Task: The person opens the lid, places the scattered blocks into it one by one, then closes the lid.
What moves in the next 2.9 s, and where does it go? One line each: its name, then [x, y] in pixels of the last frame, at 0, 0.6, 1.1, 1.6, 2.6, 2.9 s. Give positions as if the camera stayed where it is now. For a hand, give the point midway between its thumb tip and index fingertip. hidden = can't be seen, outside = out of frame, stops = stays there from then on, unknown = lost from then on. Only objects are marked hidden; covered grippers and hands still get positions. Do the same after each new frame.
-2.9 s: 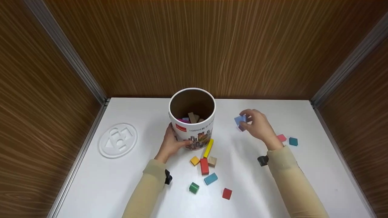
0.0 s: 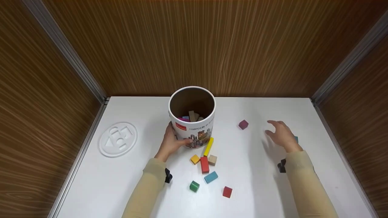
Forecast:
pink cube: hidden [278, 137] [277, 140] [275, 141] [248, 120] [235, 111]
right hand: [270, 125] [278, 136] [279, 139] [278, 139] [250, 118] [237, 111]

